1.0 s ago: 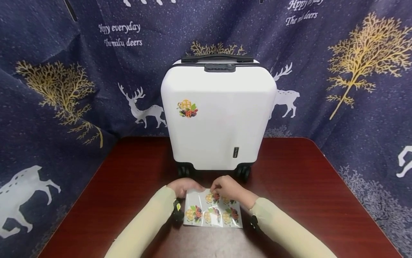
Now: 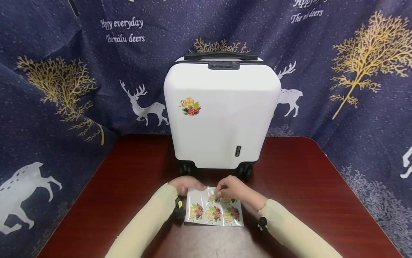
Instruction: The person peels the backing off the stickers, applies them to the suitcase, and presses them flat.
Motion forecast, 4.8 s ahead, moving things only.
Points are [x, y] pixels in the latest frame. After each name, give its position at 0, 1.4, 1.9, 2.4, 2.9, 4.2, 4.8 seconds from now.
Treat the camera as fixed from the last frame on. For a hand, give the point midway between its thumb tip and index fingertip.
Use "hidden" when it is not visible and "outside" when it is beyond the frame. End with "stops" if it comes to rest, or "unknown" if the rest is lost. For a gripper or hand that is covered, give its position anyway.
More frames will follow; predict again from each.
fruit sticker: [215, 198] [217, 184] [216, 171] [217, 150] [216, 137] [219, 115] [218, 110]
right hand: [216, 196] [221, 181] [220, 167] [222, 148] [222, 132] [226, 111] [226, 107]

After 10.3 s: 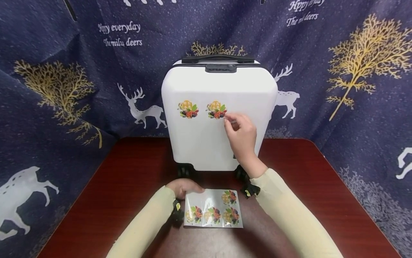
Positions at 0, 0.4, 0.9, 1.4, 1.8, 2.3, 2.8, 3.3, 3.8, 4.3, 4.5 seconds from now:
left hand: [204, 196] [204, 196] [204, 196] [203, 196] [203, 196] [204, 196] [204, 196] [204, 196] [203, 196] [208, 197] [217, 195]
right hand: [225, 117] [228, 128] [227, 151] [227, 173] [228, 183] [229, 191] [229, 192] [230, 195] stops

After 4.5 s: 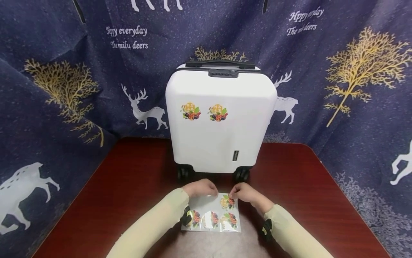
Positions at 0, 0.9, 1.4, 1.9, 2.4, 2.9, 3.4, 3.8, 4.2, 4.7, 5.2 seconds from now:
right hand: [230, 198] [223, 195] [221, 194] [223, 196] [223, 195] [223, 194] [224, 193] stops

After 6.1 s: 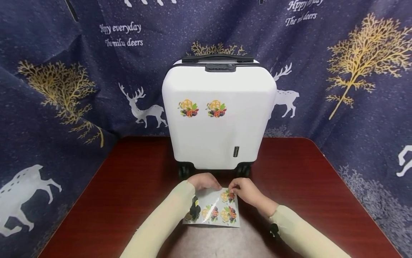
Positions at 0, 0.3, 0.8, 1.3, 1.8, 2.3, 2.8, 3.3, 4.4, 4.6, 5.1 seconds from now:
fruit sticker: [228, 196] [228, 197] [230, 198] [230, 199] [230, 199] [232, 200] [236, 197] [237, 176] [243, 141] [245, 134] [247, 125]
right hand: [230, 193] [230, 194] [232, 196] [233, 197] [234, 198] [235, 198] [240, 193] [243, 175] [251, 141] [253, 134] [255, 124]

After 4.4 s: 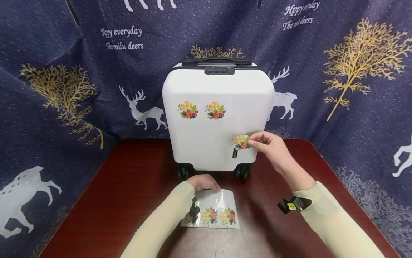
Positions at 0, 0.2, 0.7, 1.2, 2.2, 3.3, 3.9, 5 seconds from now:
fruit sticker: [242, 142] [244, 135] [246, 126] [245, 118] [246, 112] stops
right hand: [249, 141] [251, 135] [253, 126] [253, 118] [254, 112] stops

